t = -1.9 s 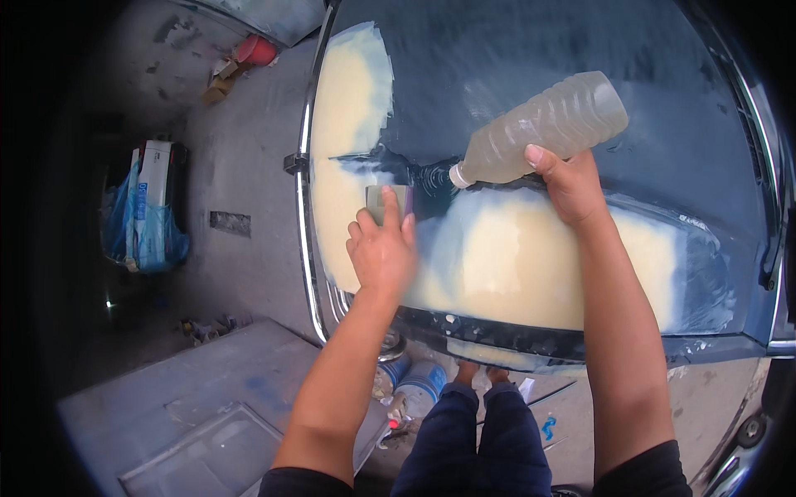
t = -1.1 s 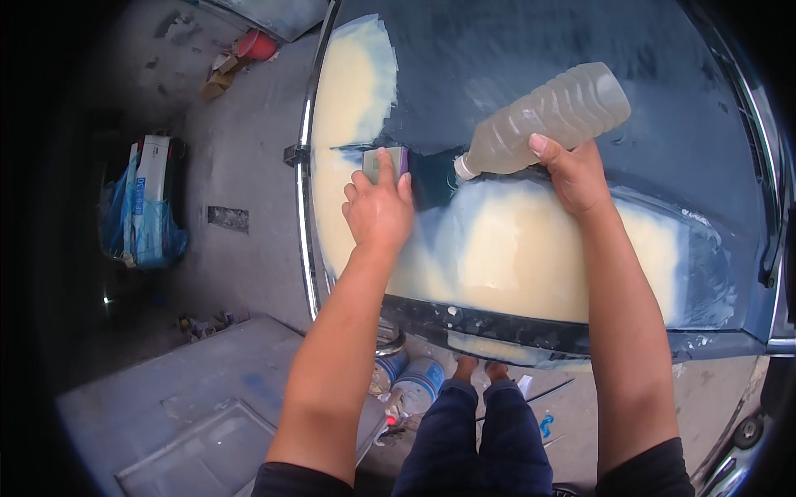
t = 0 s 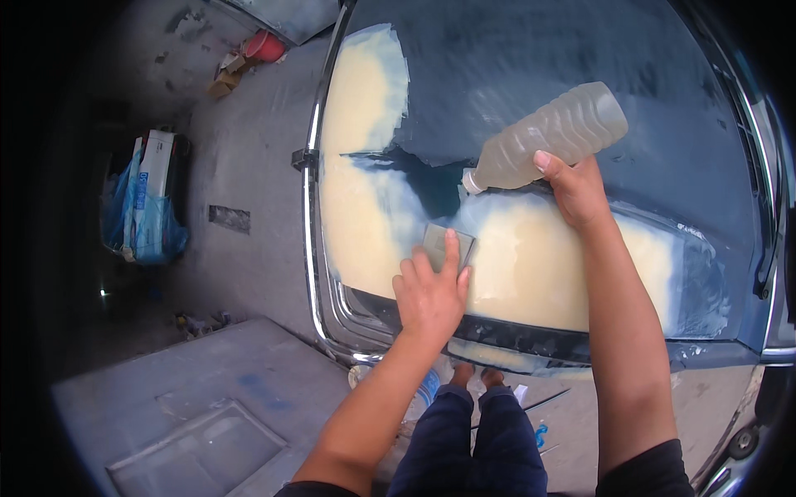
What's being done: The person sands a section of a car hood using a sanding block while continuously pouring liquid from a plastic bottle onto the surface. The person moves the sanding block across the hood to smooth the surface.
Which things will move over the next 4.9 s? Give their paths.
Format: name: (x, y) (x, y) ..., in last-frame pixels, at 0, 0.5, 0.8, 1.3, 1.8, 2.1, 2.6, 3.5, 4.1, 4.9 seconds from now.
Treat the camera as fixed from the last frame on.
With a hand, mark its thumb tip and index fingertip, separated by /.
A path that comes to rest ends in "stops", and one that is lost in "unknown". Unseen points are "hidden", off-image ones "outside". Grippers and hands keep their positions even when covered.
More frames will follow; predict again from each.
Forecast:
translucent plastic water bottle: (549, 137) (546, 136) (546, 138) (545, 139) (541, 139) (543, 139) (554, 205) (565, 227) stops
purple sanding block with gray sandpaper: (446, 250) (397, 217) (411, 258) (374, 236) (367, 240) (373, 221) (404, 240) (425, 262) (379, 200) (401, 284)
left hand: (461, 269)/(445, 231) (416, 231)/(396, 199) (432, 274)/(412, 239) (393, 246)/(370, 220) (388, 248)/(362, 225) (393, 229)/(368, 204) (427, 251)/(401, 222) (446, 278)/(423, 242) (403, 210)/(377, 186) (423, 296)/(400, 264)
right hand: (538, 150)/(536, 127) (534, 157)/(529, 129) (535, 156)/(534, 128) (535, 159)/(534, 129) (533, 156)/(529, 127) (532, 157)/(529, 130) (526, 234)/(540, 192) (539, 260)/(567, 195) (535, 257)/(557, 201) (541, 256)/(563, 196)

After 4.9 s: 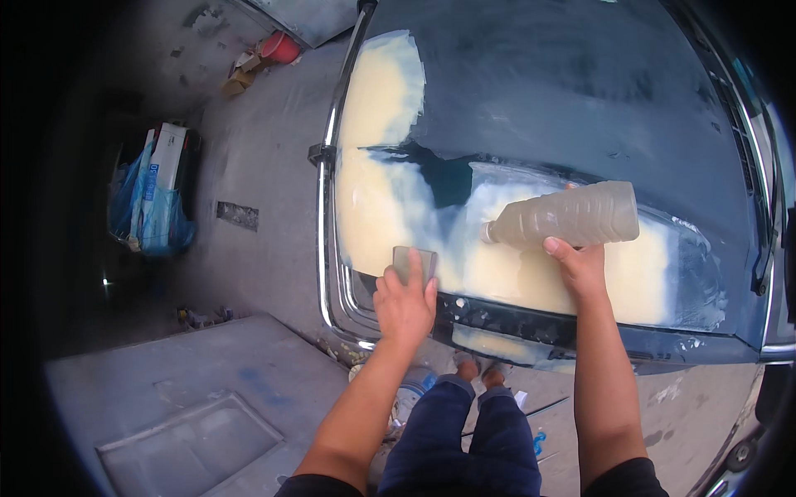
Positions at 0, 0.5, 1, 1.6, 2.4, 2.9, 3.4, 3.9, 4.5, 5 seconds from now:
translucent plastic water bottle: (563, 216) (557, 212) (494, 169) (487, 176) (489, 180) (475, 169) (453, 160) stops
purple sanding block with gray sandpaper: (413, 270) (412, 266) (420, 266) (377, 252) (344, 216) (346, 220) (347, 229) (350, 243) (350, 268) (352, 265)
left hand: (433, 283)/(413, 250) (429, 278)/(410, 247) (435, 281)/(416, 247) (397, 266)/(375, 238) (354, 223)/(338, 205) (352, 226)/(338, 210) (355, 238)/(343, 222) (362, 253)/(347, 235) (364, 278)/(347, 258) (365, 269)/(347, 250)
right hand: (545, 239)/(566, 190) (542, 231)/(561, 191) (477, 189)/(492, 161) (473, 196)/(486, 168) (479, 199)/(500, 152) (461, 183)/(488, 142) (440, 171)/(469, 133) stops

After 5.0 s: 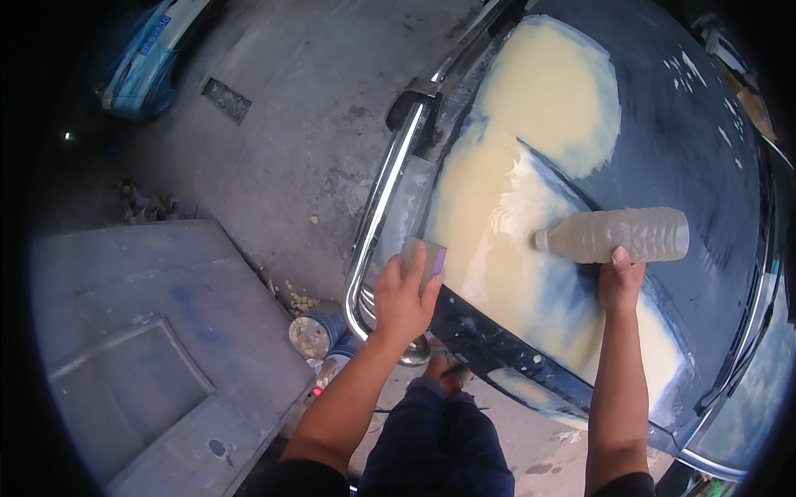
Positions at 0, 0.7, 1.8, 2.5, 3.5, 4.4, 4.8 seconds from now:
purple sanding block with gray sandpaper: (422, 262) (413, 229) (418, 218) (443, 269) (453, 300) (466, 302) (473, 299)
left hand: (438, 275)/(421, 240) (424, 241)/(408, 211) (433, 228)/(413, 202) (458, 287)/(439, 253) (469, 306)/(446, 275) (474, 288)/(452, 255) (487, 306)/(468, 272)
right hand: (619, 252)/(625, 213) (617, 248)/(621, 213) (620, 246)/(621, 214) (614, 247)/(615, 215) (608, 247)/(606, 212) stops

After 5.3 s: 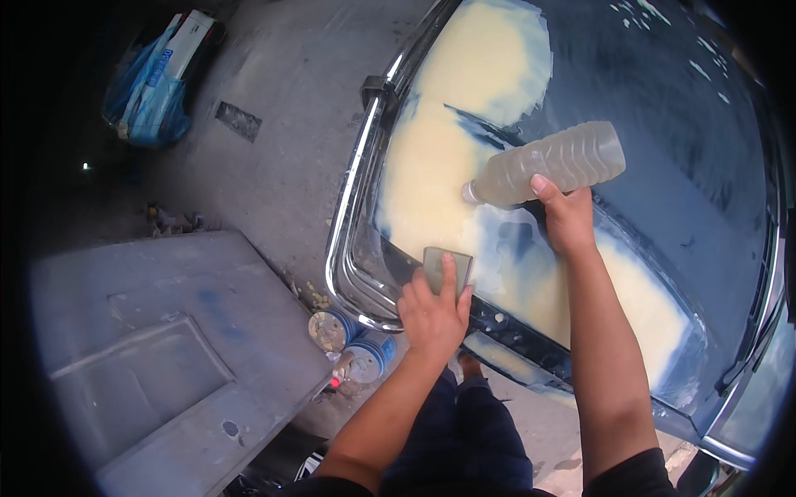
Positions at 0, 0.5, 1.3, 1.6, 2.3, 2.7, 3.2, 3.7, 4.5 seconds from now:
translucent plastic water bottle: (547, 164) (570, 170) (597, 208) stops
purple sanding block with gray sandpaper: (445, 271) (463, 275) (446, 254) (396, 202) (450, 277) (408, 239) (438, 265) (464, 285) (405, 208)
left hand: (464, 285)/(443, 249) (480, 292)/(463, 255) (465, 266)/(442, 232) (426, 224)/(400, 195) (458, 285)/(436, 251) (430, 255)/(405, 225) (450, 272)/(426, 240) (478, 298)/(460, 263) (429, 224)/(406, 194)
right hand: (532, 178)/(536, 157) (561, 180)/(567, 157) (592, 227)/(595, 192) stops

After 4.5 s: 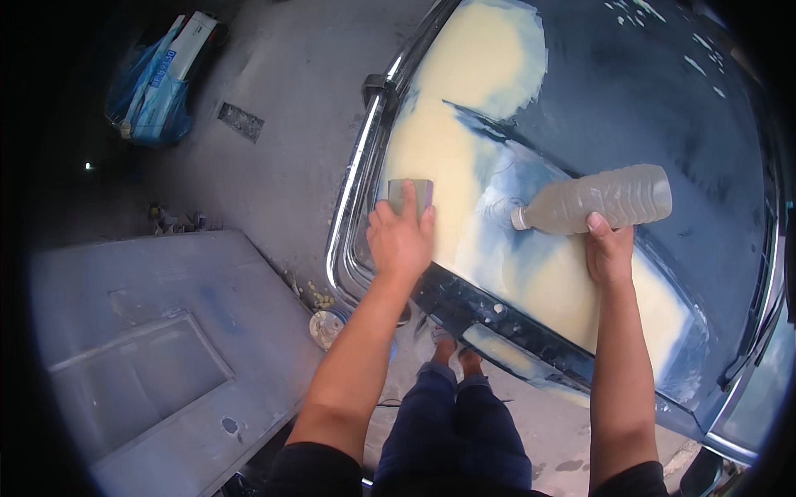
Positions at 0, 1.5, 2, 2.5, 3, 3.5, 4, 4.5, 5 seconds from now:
translucent plastic water bottle: (595, 200) (602, 198) (600, 197) (602, 199) (605, 199) (604, 199) (605, 149) (591, 123) (578, 131)
purple sanding block with gray sandpaper: (409, 201) (450, 188) (442, 178) (440, 173) (445, 183) (437, 156) (427, 132) (412, 120) (407, 115)
left hand: (432, 216)/(410, 188) (465, 209)/(450, 171) (457, 195)/(440, 161) (456, 189)/(438, 157) (458, 201)/(443, 166) (450, 171)/(431, 141) (442, 148)/(423, 121) (426, 134)/(405, 112) (419, 125)/(398, 106)
right hand: (594, 219)/(597, 186) (592, 211)/(591, 190) (586, 214)/(589, 190) (600, 217)/(602, 185) (610, 219)/(606, 177) (607, 219)/(606, 178) (603, 165)/(605, 133) (592, 141)/(590, 104) (557, 154)/(573, 103)

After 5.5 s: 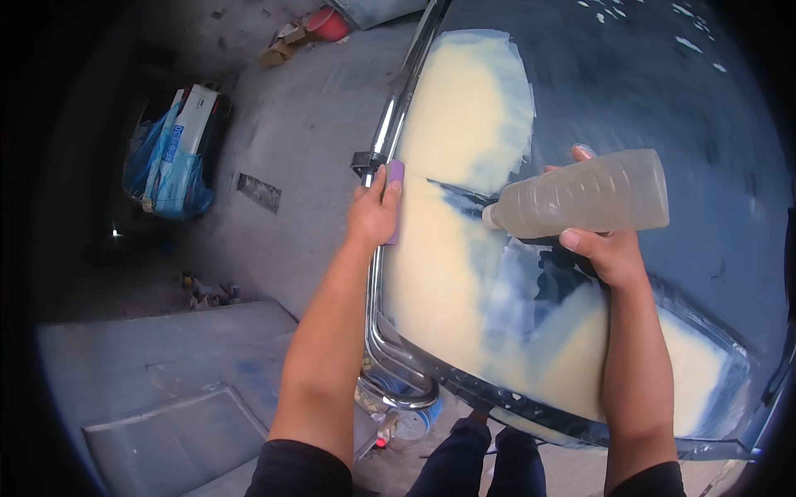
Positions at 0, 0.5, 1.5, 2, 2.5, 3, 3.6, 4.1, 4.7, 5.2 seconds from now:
purple sanding block with gray sandpaper: (389, 199) (386, 192) (387, 195) (392, 208) (391, 226) (394, 245) (389, 204) (391, 216) (392, 201) (389, 200)
left hand: (398, 196)/(381, 177) (392, 181)/(381, 165) (392, 189)/(383, 173) (395, 208)/(385, 188) (395, 226)/(383, 204) (399, 245)/(387, 221) (397, 209)/(385, 189) (402, 223)/(387, 200) stops
right hand: (561, 237)/(576, 153) (566, 240)/(574, 154) (571, 238)/(579, 154) (575, 239)/(583, 153) (578, 239)/(586, 155) (588, 239)/(598, 153) (588, 238)/(596, 153) (582, 236)/(592, 154) (576, 235)/(583, 153) (572, 234)/(577, 152)

